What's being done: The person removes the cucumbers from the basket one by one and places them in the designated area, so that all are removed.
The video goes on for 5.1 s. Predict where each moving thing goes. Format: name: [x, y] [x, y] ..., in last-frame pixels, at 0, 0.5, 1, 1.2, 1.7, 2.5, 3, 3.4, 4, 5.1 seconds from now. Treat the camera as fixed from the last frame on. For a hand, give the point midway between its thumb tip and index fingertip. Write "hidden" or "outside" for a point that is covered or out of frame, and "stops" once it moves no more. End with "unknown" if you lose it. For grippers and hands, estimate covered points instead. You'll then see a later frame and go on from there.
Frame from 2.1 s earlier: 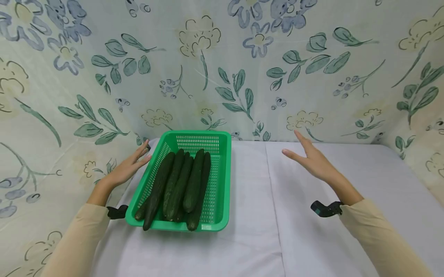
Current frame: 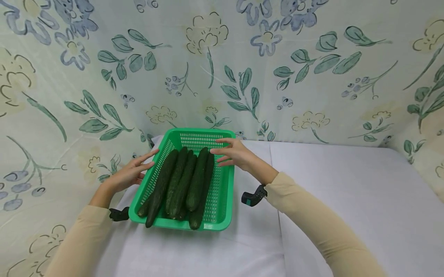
dark green cucumber: [197, 179] [197, 179] [197, 179] [197, 179] [197, 180] [200, 180] [202, 179] [205, 174] [224, 170] [252, 178]
right hand: [217, 146] [206, 152] [202, 159] [201, 161] [199, 164] [202, 164] [203, 162] [208, 155] [227, 149] [256, 160]

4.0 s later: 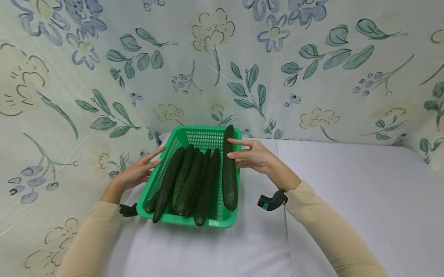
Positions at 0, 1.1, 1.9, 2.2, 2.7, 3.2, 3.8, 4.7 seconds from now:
dark green cucumber: [230, 168] [258, 177] [257, 184] stops
right hand: [233, 147] [262, 159] [261, 167] [259, 169] [258, 171] [257, 173] [263, 171] [252, 148]

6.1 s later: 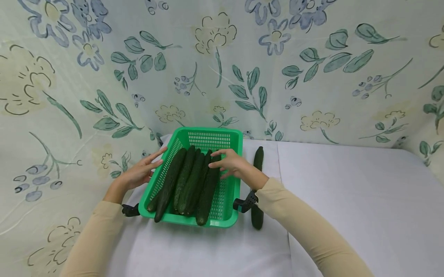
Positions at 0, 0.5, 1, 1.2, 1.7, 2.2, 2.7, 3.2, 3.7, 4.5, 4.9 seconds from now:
long curved dark green cucumber: [210, 188] [210, 188] [210, 188] [209, 187] [210, 188] [209, 187] [208, 184] [211, 180] [227, 173] [250, 173] [259, 175]
right hand: [213, 161] [212, 166] [212, 169] [212, 170] [211, 173] [211, 171] [211, 167] [215, 161] [229, 151] [252, 150] [261, 154]

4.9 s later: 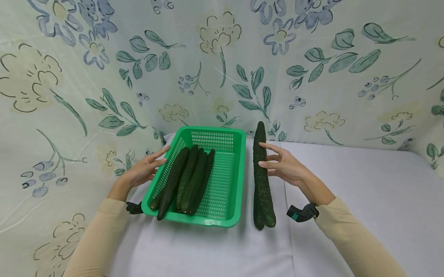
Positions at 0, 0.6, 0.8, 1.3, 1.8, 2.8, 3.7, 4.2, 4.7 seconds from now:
long curved dark green cucumber: [262, 175] [270, 181] [272, 182] [276, 185] [280, 187] [281, 189] [278, 189] [276, 190] [275, 176]
right hand: [264, 154] [273, 160] [275, 162] [280, 167] [283, 170] [281, 173] [277, 174] [278, 173] [279, 167]

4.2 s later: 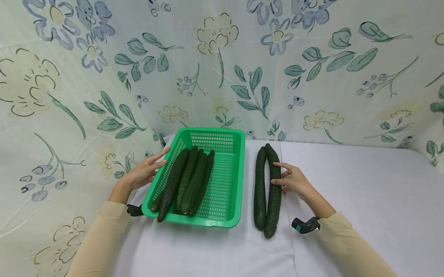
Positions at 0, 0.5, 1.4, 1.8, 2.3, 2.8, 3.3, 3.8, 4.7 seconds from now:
long curved dark green cucumber: [275, 190] [274, 175] stops
dark green cucumber: [194, 183] [194, 183] [194, 183] [194, 183] [194, 183] [194, 183] [194, 183] [194, 182] [203, 178]
right hand: [277, 173] [279, 167] [255, 143] [233, 144] [212, 153] [202, 160] [199, 164] [199, 165] [208, 155]

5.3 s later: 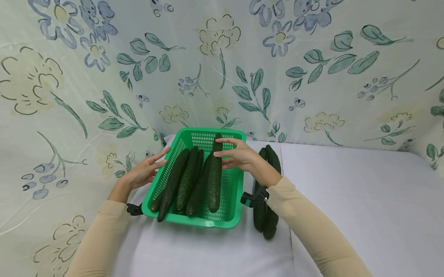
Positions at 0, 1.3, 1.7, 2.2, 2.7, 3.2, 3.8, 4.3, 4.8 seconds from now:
dark green cucumber: [215, 172] [264, 178] [276, 181] [286, 186] [291, 189] [292, 191] stops
right hand: [219, 147] [265, 150] [276, 154] [288, 160] [293, 165] [294, 168] [293, 171] stops

